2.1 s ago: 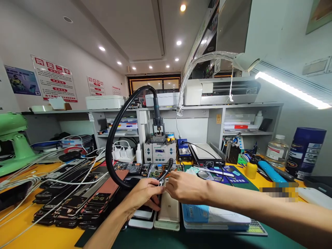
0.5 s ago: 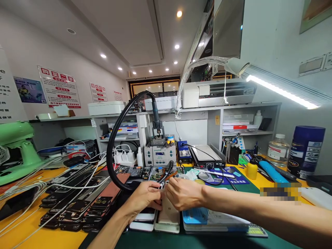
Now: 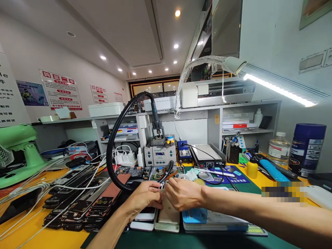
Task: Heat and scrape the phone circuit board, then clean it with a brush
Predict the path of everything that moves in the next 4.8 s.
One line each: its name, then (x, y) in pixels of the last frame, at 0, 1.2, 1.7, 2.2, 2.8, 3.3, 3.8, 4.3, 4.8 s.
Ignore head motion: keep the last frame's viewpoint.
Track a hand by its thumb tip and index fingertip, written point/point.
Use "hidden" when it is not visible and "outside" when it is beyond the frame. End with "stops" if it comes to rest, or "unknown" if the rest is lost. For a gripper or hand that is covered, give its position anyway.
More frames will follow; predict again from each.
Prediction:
small clear plastic box with hinged lid: hidden (168, 197) (169, 195) (170, 196) (170, 196) (170, 196) (171, 198) (170, 197) (172, 188)
left hand: (163, 187)/(164, 186) (165, 194)/(164, 187) (166, 198)/(164, 189) (164, 194)/(161, 195) (190, 211)/(191, 224) (194, 218)/(195, 225) (173, 207)/(164, 192) (171, 203)/(167, 196) (178, 192)/(183, 190)
right hand: (168, 200)/(170, 194) (168, 188)/(166, 181) (168, 178)/(166, 172) (190, 169)/(188, 171) (189, 191)/(197, 206) (187, 195)/(197, 205) (175, 182)/(180, 187) (166, 177)/(170, 182) (190, 190)/(195, 196)

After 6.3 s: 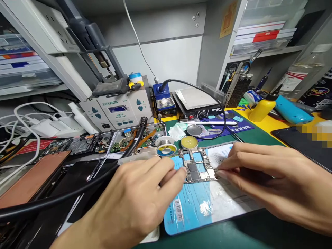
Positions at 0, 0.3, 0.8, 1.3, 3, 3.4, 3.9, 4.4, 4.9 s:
phone circuit board: (197, 167) (196, 167) (194, 166) (196, 170) (196, 186) (194, 185) stops
left hand: (175, 182)/(182, 180) (174, 174)/(182, 179) (176, 174)/(182, 175) (173, 169)/(180, 171) (174, 187)/(173, 205) (174, 186)/(172, 201) (176, 180)/(169, 195) (177, 183)/(171, 194) (176, 184)/(171, 197)
right hand: (228, 186)/(224, 183) (226, 189)/(230, 190) (226, 200)/(240, 203) (219, 182)/(226, 173) unknown

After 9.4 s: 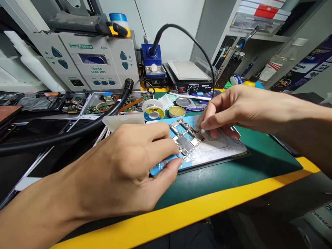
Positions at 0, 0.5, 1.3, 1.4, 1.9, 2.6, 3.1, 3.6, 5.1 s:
small clear plastic box with hinged lid: (122, 123) (122, 123) (122, 123) (122, 123) (122, 123) (122, 123) (133, 145) (130, 145) (119, 137)
left hand: (174, 157)/(179, 161) (169, 154)/(178, 154) (154, 125)/(163, 137) (154, 125)/(162, 137) (143, 120)/(154, 130) (128, 130)/(140, 125) (135, 149)/(149, 136) (122, 149)/(148, 133) (120, 144)/(114, 135)
right hand: (200, 128)/(211, 131) (195, 121)/(203, 122) (192, 128)/(197, 139) (192, 125)/(200, 136) (199, 114)/(210, 126) (214, 101)/(220, 115) (215, 111)/(221, 126) (231, 139)/(237, 143) (237, 162)/(229, 158)

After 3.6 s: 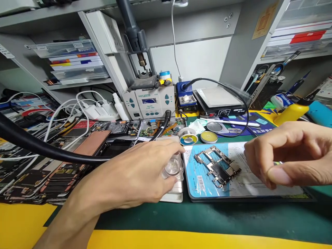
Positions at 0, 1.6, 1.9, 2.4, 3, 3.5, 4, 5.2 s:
small clear plastic box with hinged lid: (173, 165) (166, 158) (166, 156) (167, 157) (166, 159) (167, 158) (167, 156) (172, 153)
left hand: (172, 169)/(188, 158) (169, 164)/(163, 156) (168, 164)/(163, 154) (166, 163)/(164, 154) (161, 168)/(169, 155) (168, 167)/(161, 159) (171, 162)/(160, 158) (221, 181)/(223, 190)
right hand: (273, 176)/(283, 182) (282, 202)/(273, 196) (285, 198)/(275, 192) (280, 193)/(275, 188) (269, 175)/(276, 187) (278, 175)/(283, 189) unknown

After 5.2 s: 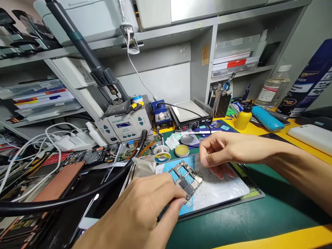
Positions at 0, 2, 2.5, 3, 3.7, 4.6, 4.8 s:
right hand: (203, 163)/(211, 168) (193, 163)/(204, 167) (194, 166)/(201, 166) (191, 169)/(197, 172) (188, 172)/(196, 172) (188, 168)/(201, 173) (190, 164)/(200, 170)

